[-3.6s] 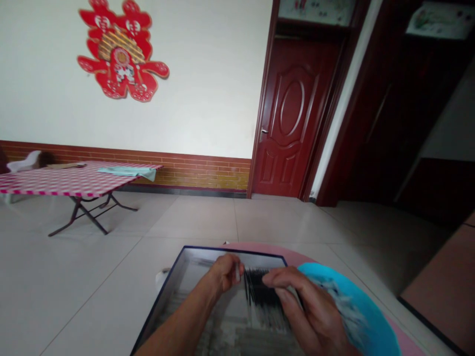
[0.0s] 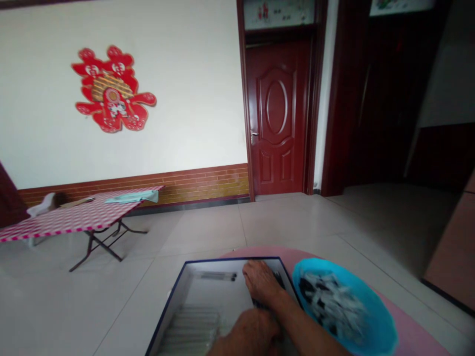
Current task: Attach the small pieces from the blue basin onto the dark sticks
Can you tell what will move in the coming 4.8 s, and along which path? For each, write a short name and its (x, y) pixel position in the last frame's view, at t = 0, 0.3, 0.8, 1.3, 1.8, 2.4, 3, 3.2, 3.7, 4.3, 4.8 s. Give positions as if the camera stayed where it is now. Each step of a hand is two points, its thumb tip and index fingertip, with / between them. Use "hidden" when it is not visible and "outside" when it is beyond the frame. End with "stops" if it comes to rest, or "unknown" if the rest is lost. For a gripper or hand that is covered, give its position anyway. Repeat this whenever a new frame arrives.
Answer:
clear pen with black end: (217, 274) (227, 274) (225, 279) (229, 276) (230, 275) (231, 275) (230, 275) (228, 273) (230, 271) (230, 267) (231, 265)
small black pen plug: hidden hidden hidden hidden hidden hidden hidden (239, 264) (301, 259) hidden hidden
right hand: (248, 276)/(245, 277) (247, 280)/(240, 281) (243, 284)/(235, 283) (238, 280)/(237, 282) (237, 277)/(236, 278) (238, 278)/(235, 279) (236, 278)/(237, 280) (241, 268)/(242, 268) (298, 266)/(292, 258) (236, 270)/(232, 276) (238, 261)/(238, 266)

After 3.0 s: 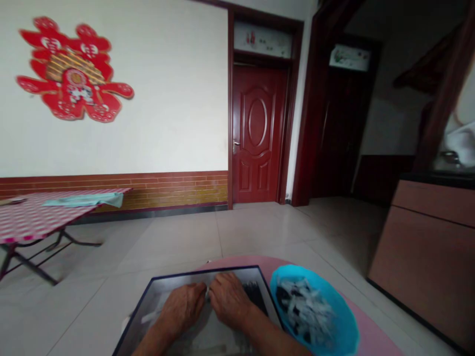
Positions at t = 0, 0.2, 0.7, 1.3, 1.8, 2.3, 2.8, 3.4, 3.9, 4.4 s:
clear pen with black end: (205, 290) (202, 288) (206, 285) (206, 280) (207, 277) (211, 269) (200, 278) (196, 271) (200, 279) (185, 270)
thin dark pen refill: hidden hidden hidden hidden hidden hidden hidden (235, 271) (237, 283) hidden
small black pen plug: hidden (216, 275) (278, 266) hidden hidden hidden hidden hidden hidden hidden
left hand: (202, 291)/(202, 298) (202, 291)/(201, 298) (205, 290)/(208, 291) (204, 292)/(206, 291) (207, 283)/(209, 280) (203, 279)/(207, 277) (203, 283)/(207, 281) (199, 276)/(202, 275) (199, 293)/(209, 284) (189, 265)/(193, 257)
right hand: (211, 292)/(212, 294) (218, 280)/(219, 280) (276, 274)/(269, 266) (212, 283)/(208, 291) (215, 272)/(215, 278) (232, 254)/(228, 259) (209, 283)/(200, 278) (246, 272)/(242, 274) (245, 285)/(240, 284) (247, 289)/(243, 289)

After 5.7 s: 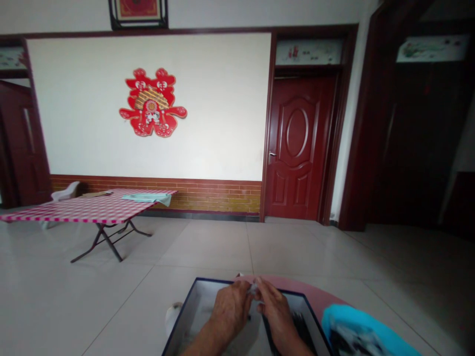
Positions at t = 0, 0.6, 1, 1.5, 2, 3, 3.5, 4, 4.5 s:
clear pen with black end: (252, 290) (255, 290) (255, 291) (251, 293) (255, 293) (257, 292) (256, 284) (258, 296) (264, 291)
small translucent pen cap: hidden hidden hidden hidden hidden hidden (259, 277) (259, 290) (267, 279)
left hand: (248, 295)/(250, 292) (251, 292)/(252, 297) (258, 287)/(258, 307) (248, 299)/(252, 287) (256, 296)/(258, 311) (258, 299)/(259, 301) (260, 291)/(259, 306) (256, 301)/(259, 312) (268, 291)/(265, 311)
right hand: (259, 280)/(254, 283) (261, 279)/(257, 285) (262, 277)/(256, 291) (257, 282)/(251, 284) (260, 281)/(253, 287) (263, 280)/(257, 286) (265, 271)/(255, 276) (266, 278)/(258, 286) (272, 270)/(262, 272)

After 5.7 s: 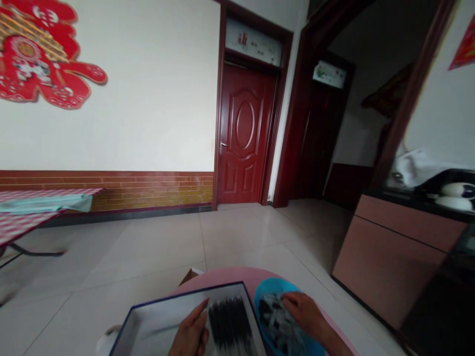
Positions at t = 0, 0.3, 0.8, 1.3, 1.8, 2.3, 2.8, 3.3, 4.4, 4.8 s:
clear pen with black end: (168, 327) (168, 327) (168, 327) (168, 327) (168, 327) (168, 327) (177, 325) (170, 329) (195, 296) (203, 293)
left hand: (209, 306)/(208, 301) (212, 306)/(211, 321) outside outside outside outside/(207, 350) (157, 351)/(162, 351) outside (190, 306)/(194, 304) (192, 302)/(196, 295)
right hand: (284, 300)/(285, 312) (277, 296)/(272, 284) (211, 298)/(202, 295) (205, 316)/(196, 318) (210, 310)/(200, 310) (210, 315)/(198, 316) (205, 319)/(195, 324) (196, 332)/(184, 332) (202, 300)/(198, 299) (206, 290)/(203, 299)

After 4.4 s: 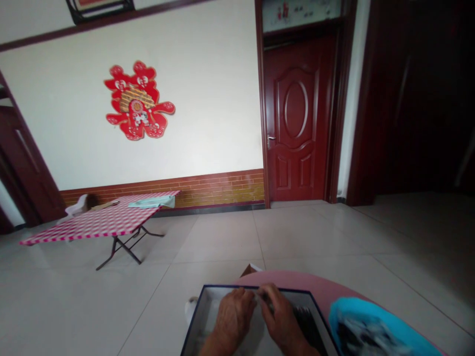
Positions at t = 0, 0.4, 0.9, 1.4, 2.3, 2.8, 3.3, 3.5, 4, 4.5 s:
clear pen with black end: (254, 294) (257, 292) (263, 294) (262, 297) (260, 297) (259, 298) (258, 298) (259, 301) (261, 297) (258, 282)
small black pen plug: hidden hidden hidden hidden hidden hidden (262, 295) (263, 302) (267, 294) (333, 305)
left hand: (251, 302)/(254, 301) (252, 298)/(256, 292) (257, 304)/(261, 304) (257, 304)/(261, 305) (255, 302)/(259, 304) (255, 303)/(259, 303) (254, 305)/(258, 306) (255, 305)/(258, 309) (252, 306)/(262, 293) (256, 284)/(264, 275)
right hand: (262, 299)/(258, 297) (266, 291)/(263, 298) (268, 289)/(266, 302) (267, 293)/(266, 305) (265, 294)/(265, 307) (264, 295)/(264, 306) (263, 297)/(261, 300) (265, 295)/(264, 309) (268, 298)/(264, 297) (324, 300)/(318, 300)

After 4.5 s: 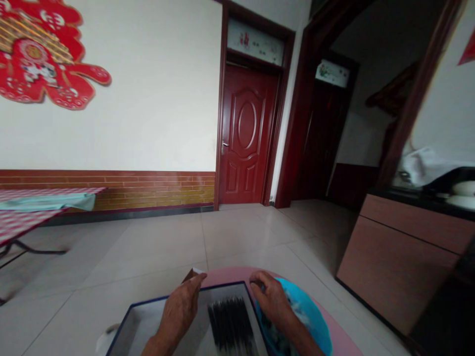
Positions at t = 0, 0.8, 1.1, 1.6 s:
clear pen with black end: (199, 283) (196, 287) (202, 287) (204, 294)
left hand: (197, 285)/(206, 274) (197, 287)/(198, 275) (201, 287)/(207, 290) (201, 298)/(208, 303)
right hand: (254, 284)/(249, 285) (200, 277)/(196, 288) (208, 276)/(205, 282) (210, 295)/(204, 300)

